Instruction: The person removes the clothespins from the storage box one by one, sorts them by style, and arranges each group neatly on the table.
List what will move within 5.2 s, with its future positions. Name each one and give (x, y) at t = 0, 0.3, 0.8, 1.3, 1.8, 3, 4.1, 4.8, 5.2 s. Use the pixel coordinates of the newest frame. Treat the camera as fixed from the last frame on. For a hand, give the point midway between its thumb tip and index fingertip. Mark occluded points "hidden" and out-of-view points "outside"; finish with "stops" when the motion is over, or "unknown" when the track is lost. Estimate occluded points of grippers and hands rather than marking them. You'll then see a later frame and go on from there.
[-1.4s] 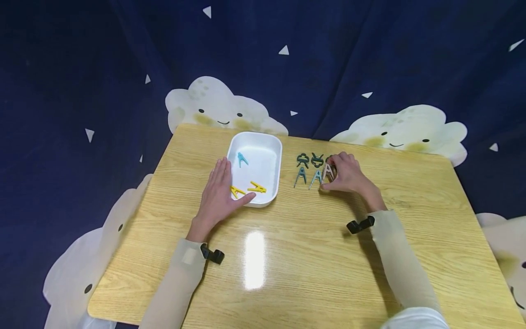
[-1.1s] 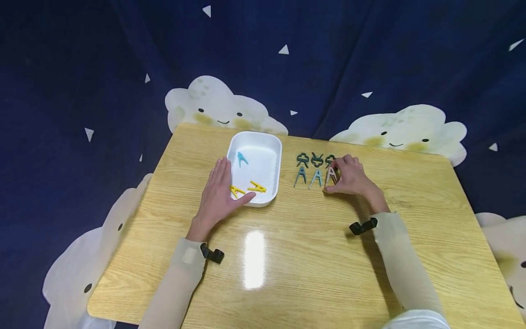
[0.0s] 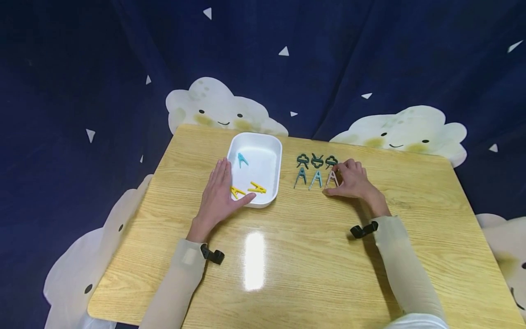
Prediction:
bright blue clothespin: (242, 160) (242, 160) (242, 160) (242, 160) (242, 160) (242, 159) (242, 162) (247, 167) (259, 169)
right hand: (331, 182) (331, 181) (312, 173) (278, 174) (256, 187) (243, 161) (241, 165) (247, 168) (259, 171)

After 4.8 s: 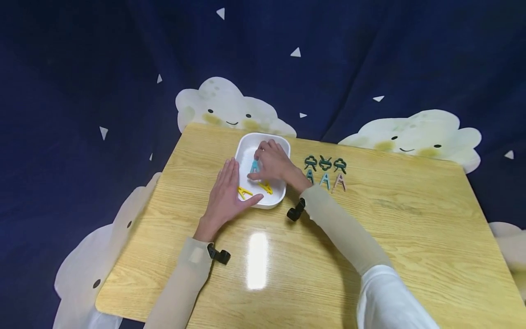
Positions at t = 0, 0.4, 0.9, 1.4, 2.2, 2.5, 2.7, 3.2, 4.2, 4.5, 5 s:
bright blue clothespin: (255, 167) (267, 170) (288, 181) (303, 197) (308, 199) stops
right hand: (255, 168) (267, 172) (287, 183) (303, 200) (308, 200) (301, 187) (286, 179) (271, 191) (264, 188) stops

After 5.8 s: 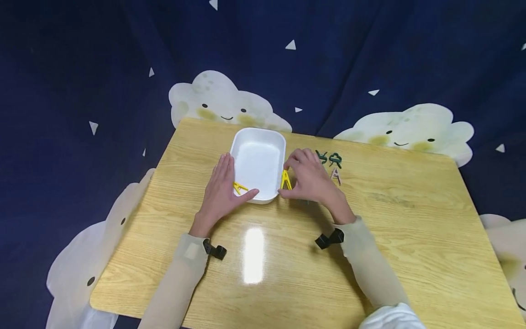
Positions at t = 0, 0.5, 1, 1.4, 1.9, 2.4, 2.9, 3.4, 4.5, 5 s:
yellow clothespin: (286, 180) (310, 188) (318, 195) stops
yellow clothespin: (239, 186) (239, 186) (239, 186) (239, 186) (239, 186) (239, 186) (239, 186) (239, 186) (252, 180) (275, 172)
right hand: (285, 182) (309, 190) (318, 198) (318, 197) (306, 183) (265, 175) (243, 186) (239, 185) (252, 183) (275, 175)

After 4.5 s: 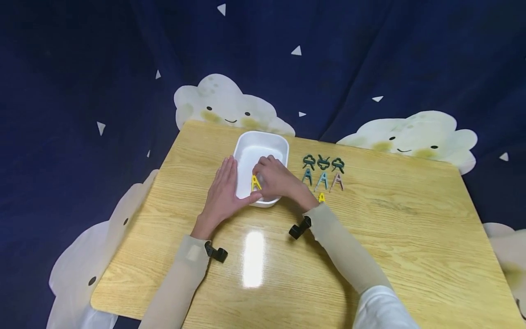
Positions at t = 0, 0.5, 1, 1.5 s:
yellow clothespin: (256, 183) (278, 176) (315, 190) (339, 201)
right hand: (255, 186) (278, 178) (313, 191) (338, 202)

